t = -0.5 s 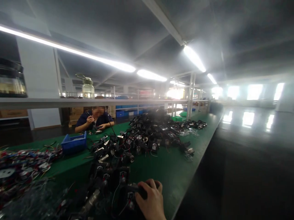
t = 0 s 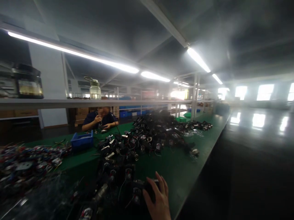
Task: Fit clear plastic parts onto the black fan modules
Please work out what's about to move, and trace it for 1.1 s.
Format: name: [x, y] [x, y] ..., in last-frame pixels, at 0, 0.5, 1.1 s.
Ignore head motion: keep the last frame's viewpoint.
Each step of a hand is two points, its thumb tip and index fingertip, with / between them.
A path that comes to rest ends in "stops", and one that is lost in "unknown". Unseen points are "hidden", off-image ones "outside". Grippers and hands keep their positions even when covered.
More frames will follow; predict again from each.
black fan module: [85, 211] [85, 211] outside
right hand: [147, 189]/[149, 179] outside outside

